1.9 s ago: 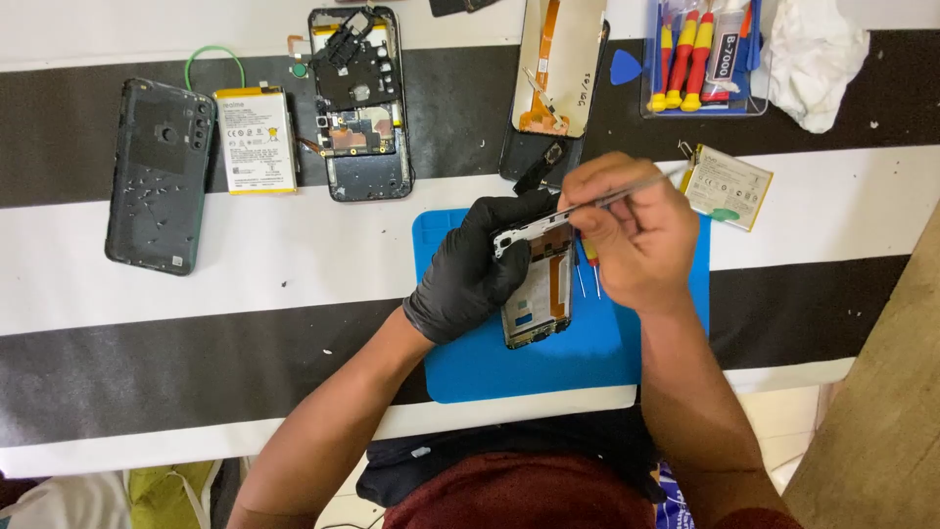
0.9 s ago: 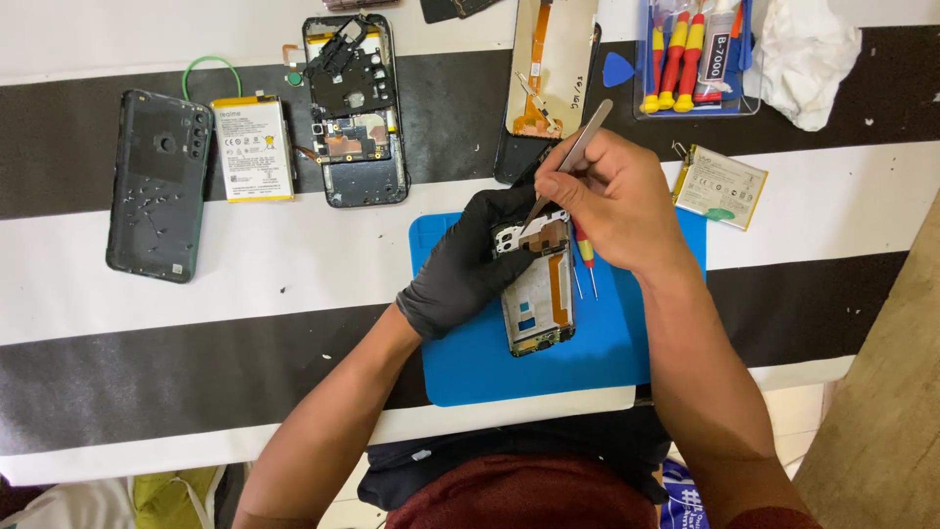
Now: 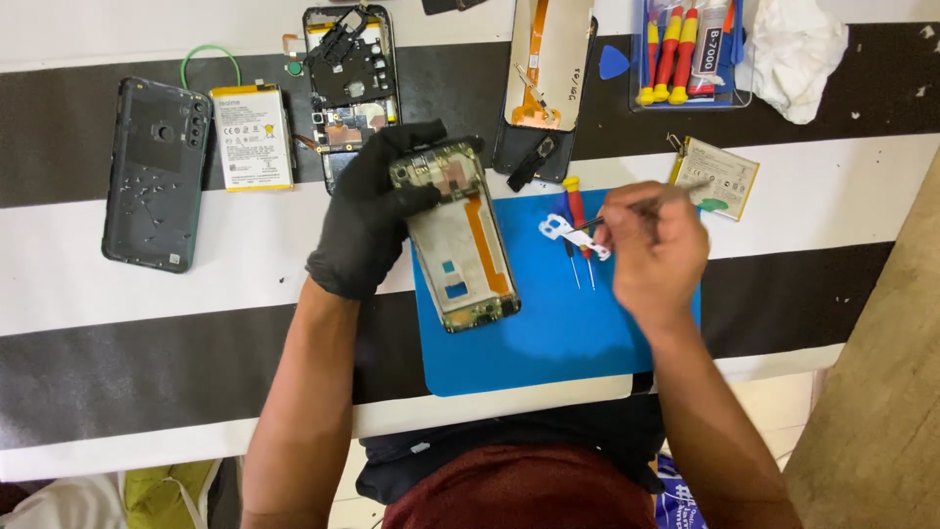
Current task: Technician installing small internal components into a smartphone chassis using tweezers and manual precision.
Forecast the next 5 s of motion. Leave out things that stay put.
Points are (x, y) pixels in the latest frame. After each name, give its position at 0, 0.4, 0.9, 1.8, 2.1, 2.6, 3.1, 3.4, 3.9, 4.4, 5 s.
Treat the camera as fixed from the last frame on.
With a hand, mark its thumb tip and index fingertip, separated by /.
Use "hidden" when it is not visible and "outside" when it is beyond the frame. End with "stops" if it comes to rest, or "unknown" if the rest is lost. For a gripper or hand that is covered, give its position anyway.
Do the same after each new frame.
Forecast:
open phone chassis with orange ribbon cable: (457, 238) (453, 239) (483, 260) (520, 268) stops
metal tweezers: (646, 204) (573, 296) (687, 244) (599, 147) (598, 147) (590, 153) stops
small white camera bracket: (574, 237) (548, 250) (595, 238) (544, 201) (545, 203) (542, 212) (541, 210) (542, 212) stops
left hand: (453, 195)/(444, 136) (440, 191)/(430, 124) (480, 216)/(474, 164) (541, 235)/(530, 187) (548, 230)/(526, 190) (555, 235)/(533, 184) (549, 217)/(533, 186) (552, 223)/(531, 192) (550, 236)/(534, 182) (549, 230)/(534, 187) (563, 228)/(532, 189)
right hand: (611, 206)/(605, 214) (544, 283)/(537, 280) (647, 223)/(646, 233) (570, 144)/(566, 151) (571, 144)/(566, 150) (562, 155)/(562, 156) (564, 159)/(563, 158) (567, 159)/(564, 153) (567, 155)/(567, 157) (564, 160)/(563, 159) (559, 157)/(559, 156)

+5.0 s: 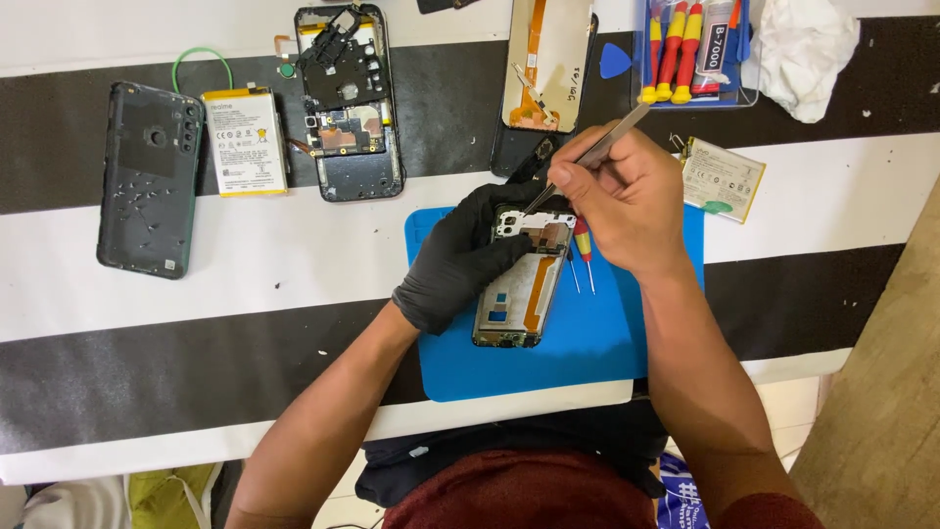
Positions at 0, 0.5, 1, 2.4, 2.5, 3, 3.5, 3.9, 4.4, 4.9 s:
open phone chassis with orange ribbon cable: (521, 279) (523, 281) (524, 282) (518, 276) (519, 276) (519, 276) (516, 280) (505, 271) stops
metal tweezers: (590, 157) (593, 156) (589, 158) (576, 172) (578, 168) (573, 170) (570, 185) (610, 168) stops
small white camera bracket: (536, 222) (537, 224) (536, 223) (522, 214) (523, 213) (519, 216) (520, 217) (507, 207) (497, 199) (496, 199)
left hand: (562, 233)/(531, 192) (536, 250)/(528, 188) (534, 244)/(526, 186) (541, 223)/(525, 173) (543, 223)/(523, 175) (540, 219)/(523, 175) (539, 205)/(519, 167) (532, 194)/(514, 168) (503, 198)/(500, 173) (503, 198)/(501, 169)
right hand: (558, 160)/(559, 158) (561, 160)/(561, 159) (558, 162)/(557, 158) (539, 173)/(543, 177) (538, 170)/(545, 174) (538, 168)/(541, 177) (534, 181)/(537, 190) (580, 162)/(583, 174) (593, 158)/(596, 170) (591, 159)/(593, 168)

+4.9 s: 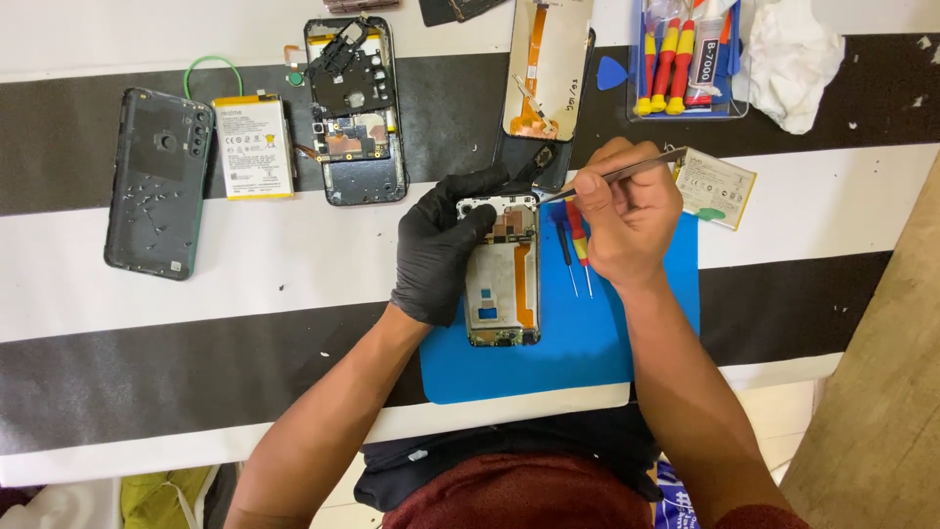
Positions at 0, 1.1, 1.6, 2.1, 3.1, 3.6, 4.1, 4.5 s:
open phone chassis with orange ribbon cable: (499, 272) (494, 276) (487, 273) (485, 276) (485, 277) (478, 275) (483, 274) (491, 276)
metal tweezers: (611, 176) (568, 242) (569, 232) (577, 217) (579, 223) (567, 247) (555, 194) (545, 185)
small white camera bracket: (498, 204) (482, 201) (474, 200) (474, 200) (475, 200) (467, 199) (469, 206) (474, 210)
left hand: (505, 203)/(502, 175) (509, 197)/(500, 177) (498, 184)/(488, 168) (496, 187)/(488, 171) (500, 190)/(490, 170) (489, 187)/(482, 168) (494, 188)/(482, 169) (501, 194)/(489, 175)
right hand: (589, 166)/(591, 175) (532, 217)/(529, 222) (541, 215)/(539, 223) (546, 212)/(550, 209) (556, 207)/(546, 214) (542, 229)/(534, 239) (527, 208)/(523, 193) (523, 211)/(516, 204)

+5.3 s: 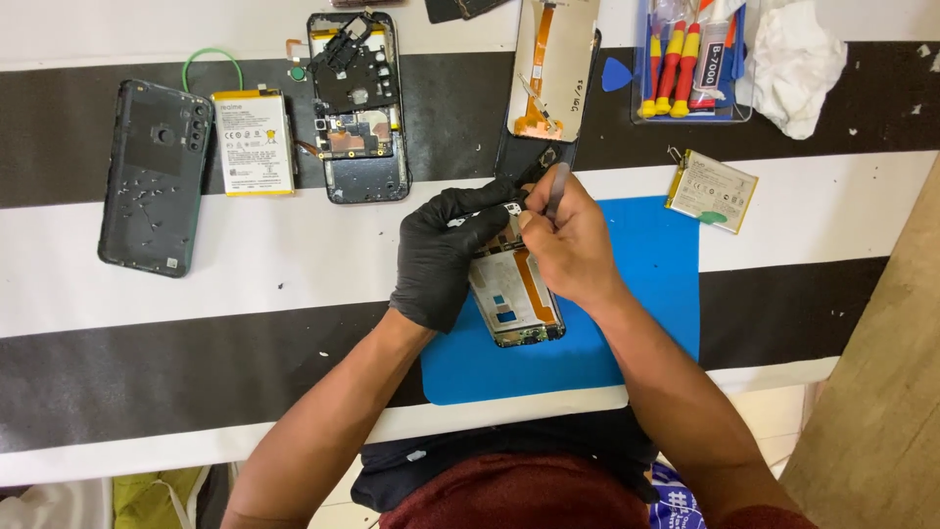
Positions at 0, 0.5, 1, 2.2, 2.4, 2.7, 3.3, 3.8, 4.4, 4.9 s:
open phone chassis with orange ribbon cable: (504, 276) (502, 276) (499, 276) (495, 282) (499, 285) (508, 287) (515, 299) (528, 291) (521, 285) (515, 283)
metal tweezers: (557, 194) (552, 197) (547, 196) (547, 202) (555, 217) (580, 249) (600, 295) (615, 277) (598, 235) (573, 225)
small white camera bracket: (485, 215) (483, 218) (481, 215) (481, 223) (485, 234) (496, 258) (508, 278) (519, 271) (514, 244) (505, 225)
left hand: (512, 204)/(502, 186) (525, 206)/(503, 185) (520, 201)/(495, 173) (531, 215)/(500, 170) (538, 216)/(501, 166) (535, 229)/(503, 170) (540, 278)/(520, 199) (549, 276)/(550, 261) (515, 252)/(519, 227) (508, 245)/(502, 198)
right hand: (533, 214)/(533, 210) (536, 201)/(530, 209) (527, 203)/(520, 207) (524, 211)/(525, 225) (534, 216)/(537, 235) (541, 245)/(551, 255) (553, 277)/(559, 278) (567, 267)/(575, 269) (572, 229)/(569, 217) (541, 213)/(544, 195)

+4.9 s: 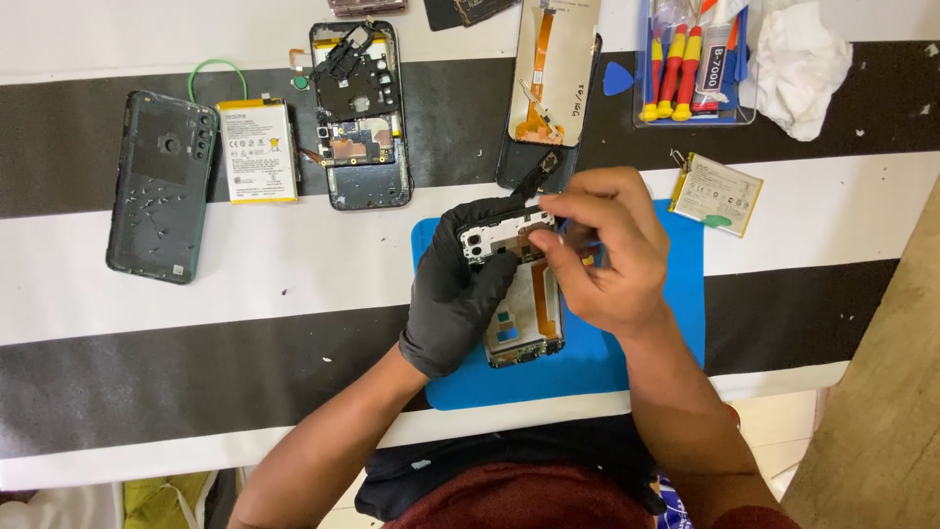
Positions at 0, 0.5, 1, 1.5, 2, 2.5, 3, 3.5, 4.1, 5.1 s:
open phone chassis with orange ribbon cable: (515, 288) (509, 294) (508, 296) (503, 295) (513, 285) (512, 288) (507, 288) (499, 299) stops
metal tweezers: (573, 231) (555, 235) (584, 249) (619, 266) (660, 286) (584, 284) (558, 310) (637, 261) (629, 263) (612, 255)
small white camera bracket: (505, 231) (504, 228) (499, 236) (495, 236) (514, 257) (507, 255) (511, 251) (496, 231) stops
left hand: (508, 250)/(503, 203) (504, 234)/(499, 201) (502, 234)/(499, 206) (500, 235)/(493, 211) (522, 269)/(511, 238) (507, 252)/(504, 235) (511, 250)/(508, 230) (490, 224)/(485, 211) (510, 222)/(491, 213) (512, 211)/(496, 228)
right hand: (540, 218)/(544, 200) (540, 213)/(530, 220) (544, 220)/(518, 234) (534, 224)/(512, 236) (627, 306)/(633, 276) (553, 280)/(554, 273) (528, 299)/(523, 298) (622, 251)/(629, 250) (607, 248)/(597, 254) (584, 240)/(581, 247)

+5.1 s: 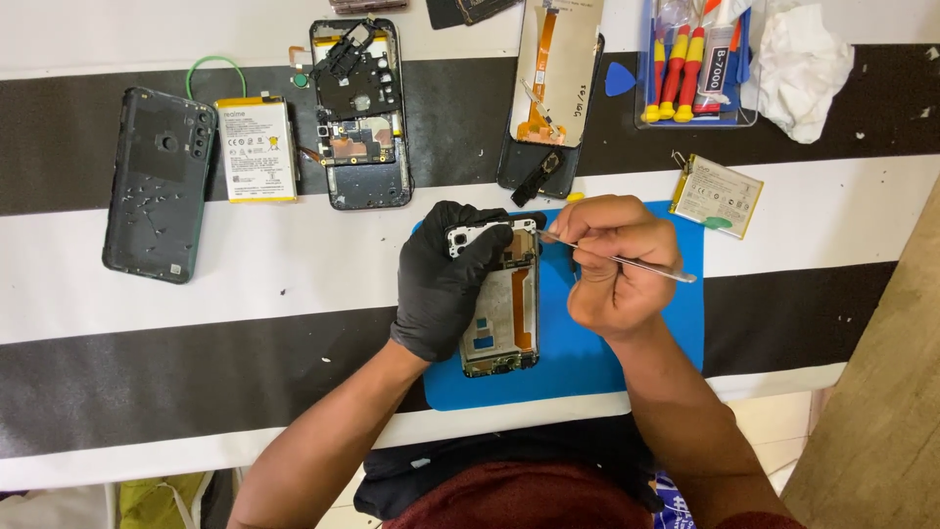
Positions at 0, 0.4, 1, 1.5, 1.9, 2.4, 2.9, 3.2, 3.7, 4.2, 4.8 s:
open phone chassis with orange ribbon cable: (498, 298) (500, 294) (502, 296) (508, 302) (505, 302) (504, 302) (506, 299) (510, 299) (513, 294) (513, 281) (518, 283)
metal tweezers: (614, 257) (613, 252) (612, 251) (582, 267) (586, 260) (585, 258) (593, 253) (590, 257) (675, 218) (589, 259) (587, 247)
small white camera bracket: (492, 229) (491, 226) (494, 224) (500, 229) (498, 229) (497, 229) (494, 229) (497, 231) (509, 252) (510, 278) (522, 262)
left hand: (513, 212)/(496, 229) (510, 229)/(485, 209) (489, 219)/(487, 204) (491, 225)/(486, 211) (504, 219)/(492, 210) (499, 222)/(490, 215) (497, 219)/(488, 213) (503, 222)/(491, 212) (506, 251)/(498, 236) (516, 282)/(508, 256) (498, 267)/(505, 243)
right hand: (585, 242)/(582, 249) (585, 235)/(585, 240) (579, 236)/(582, 238) (551, 255)/(555, 264) (558, 247)/(559, 257) (553, 241)/(552, 251) (567, 244)/(565, 251) (564, 242)/(563, 249) (669, 205)/(670, 203) (543, 261)/(531, 245) (546, 246)/(544, 244)

